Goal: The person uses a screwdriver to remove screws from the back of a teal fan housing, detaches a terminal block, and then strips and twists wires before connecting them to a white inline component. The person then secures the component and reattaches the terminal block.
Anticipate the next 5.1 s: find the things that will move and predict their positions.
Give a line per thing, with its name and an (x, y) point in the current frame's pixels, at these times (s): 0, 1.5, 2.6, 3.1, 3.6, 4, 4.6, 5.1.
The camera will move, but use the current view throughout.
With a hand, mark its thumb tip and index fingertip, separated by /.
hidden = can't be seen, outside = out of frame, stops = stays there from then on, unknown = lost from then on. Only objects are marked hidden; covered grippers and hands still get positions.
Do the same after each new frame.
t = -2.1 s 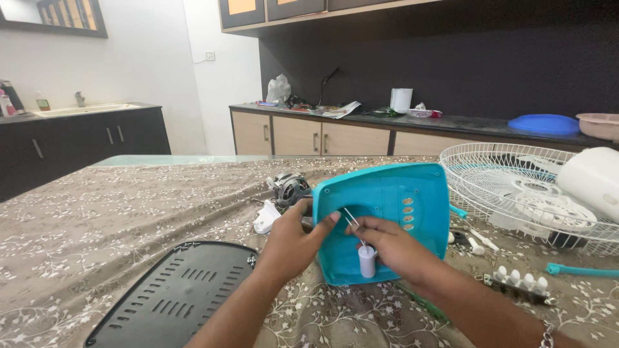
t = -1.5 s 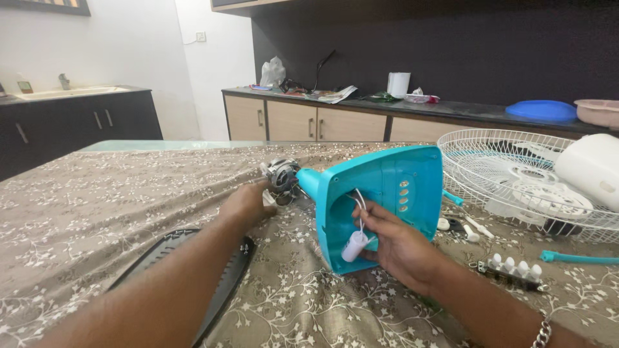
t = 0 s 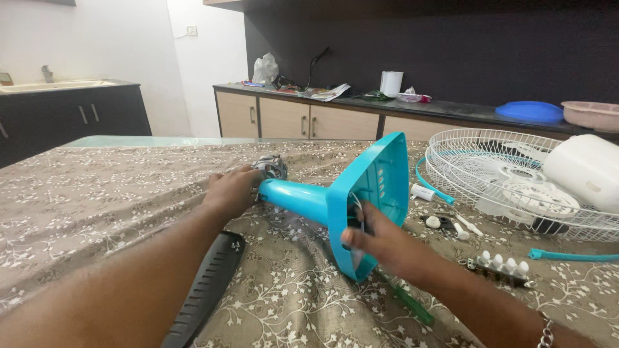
teal fan base housing: (360, 205) (371, 196) (382, 193) (398, 194) (388, 205) (353, 200) (346, 195) (346, 195)
white cylindrical capacitor with leads: (357, 253) hidden hidden hidden (365, 254) (379, 275) (372, 276) (367, 273)
grey metal fan motor: (270, 171) (265, 165) (256, 170) (273, 162) (267, 183) stops
left hand: (257, 195)/(263, 184) (298, 199)/(275, 167) (252, 189)/(273, 164) (293, 146)/(279, 134) (344, 201)/(329, 169) (299, 176)/(285, 168) (323, 206)/(333, 215) (332, 206)/(336, 222)
right hand: (342, 224)/(351, 202) (318, 233)/(341, 224) (326, 234)/(349, 218) (328, 199)/(344, 197) (365, 203)/(354, 216) (354, 224)/(349, 239) (349, 221)/(342, 232) (343, 221)/(339, 232)

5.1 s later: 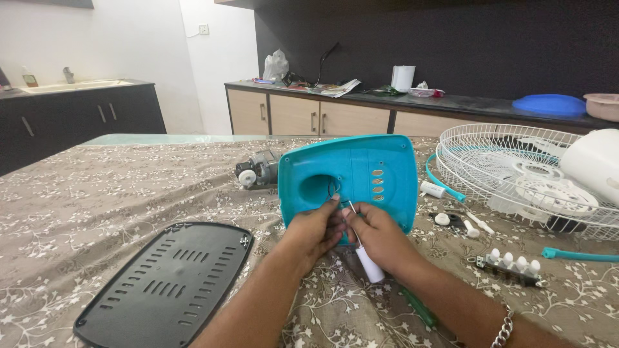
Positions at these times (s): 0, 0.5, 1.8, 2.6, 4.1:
white cylindrical capacitor with leads: (370, 265) (373, 261) (385, 265) (397, 271) (363, 202)
thin dark motor wires: (334, 191) (331, 193) (336, 186) (326, 185) (321, 190)
left hand: (336, 199)/(339, 214) (332, 202)/(335, 209) (340, 206)/(346, 194) (339, 203)/(336, 198) (357, 207)/(360, 199)
right hand: (346, 213)/(343, 224) (343, 214)/(335, 221) (357, 208)/(349, 219) (368, 205)/(362, 220) (365, 209)/(361, 207)

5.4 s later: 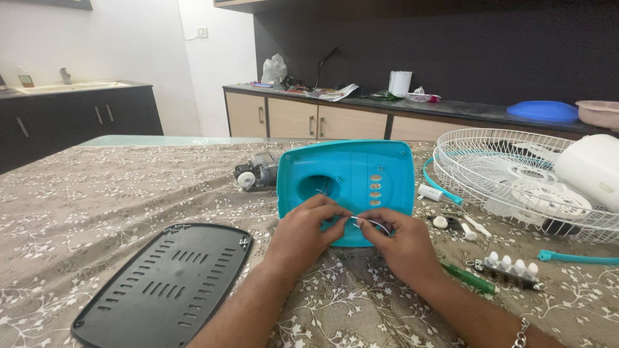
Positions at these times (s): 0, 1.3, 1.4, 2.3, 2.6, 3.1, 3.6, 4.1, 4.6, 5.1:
white cylindrical capacitor with leads: (380, 228) (384, 255) (380, 223) (386, 235) (383, 234) (381, 235) (381, 234) stops
left hand: (347, 222)/(347, 215) (353, 220)/(355, 222) (352, 221)/(354, 221) (330, 220)/(332, 212) (348, 231)/(349, 211) (347, 231)/(347, 221) (345, 228)/(343, 218) (349, 227)/(348, 214) (345, 221)/(346, 210) (350, 228)/(350, 208)

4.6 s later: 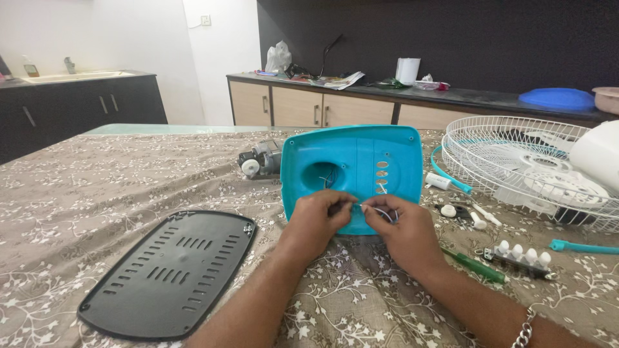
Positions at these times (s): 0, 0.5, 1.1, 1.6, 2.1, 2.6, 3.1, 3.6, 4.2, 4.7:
white cylindrical capacitor with leads: (389, 215) (387, 217) (383, 222) (385, 218) (401, 251) (386, 221) (402, 253) (385, 224) (401, 252) (405, 253)
left hand: (349, 207)/(349, 196) (354, 214)/(354, 194) (349, 209)/(348, 217) (350, 205)/(347, 215) (350, 213)/(352, 197) (352, 212)/(348, 213) (351, 219)/(353, 206) (351, 212)/(352, 217) (349, 217)/(345, 214) (352, 222)/(348, 210)
right hand: (365, 211)/(367, 208) (367, 213)/(367, 210) (361, 222)/(362, 211) (362, 216)/(358, 214) (368, 210)/(360, 215) (366, 221)/(366, 210) (370, 213)/(363, 222) (362, 219)/(363, 212) (364, 215)/(359, 220) (369, 213)/(363, 220)

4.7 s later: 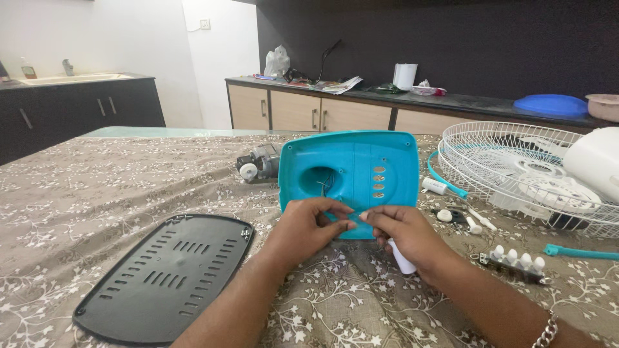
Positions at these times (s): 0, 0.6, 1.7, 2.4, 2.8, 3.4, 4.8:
white cylindrical capacitor with leads: (402, 257) (381, 228) (388, 220) (383, 229) (396, 256) (385, 223) (392, 242)

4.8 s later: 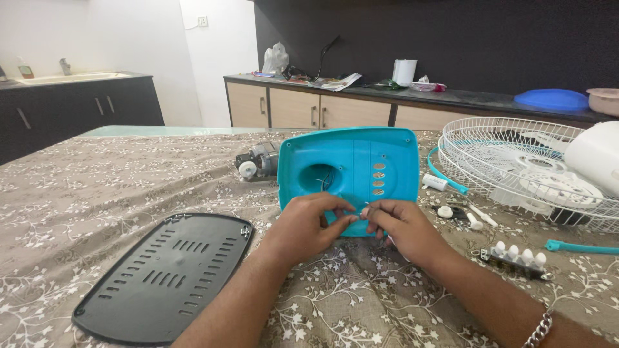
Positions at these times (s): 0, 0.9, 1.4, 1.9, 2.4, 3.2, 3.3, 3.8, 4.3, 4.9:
white cylindrical capacitor with leads: (392, 240) (390, 219) (381, 224) (388, 248) (398, 254) (404, 256) (403, 258) (385, 222) (403, 256) (401, 257)
left hand: (353, 223)/(351, 210) (350, 222)/(348, 210) (347, 213)/(345, 217) (340, 207)/(340, 188) (352, 213)/(351, 202) (347, 219)/(349, 198) (347, 219)/(349, 204) (353, 213)/(351, 218) (352, 218)/(350, 207) (343, 212)/(345, 200)
right hand: (371, 212)/(363, 220) (367, 214)/(364, 220) (360, 219)/(360, 211) (366, 208)/(356, 207) (364, 208)/(356, 215) (369, 205)/(361, 215) (369, 209)/(362, 219) (362, 223)/(362, 211) (367, 212)/(361, 220) (368, 206)/(362, 214)

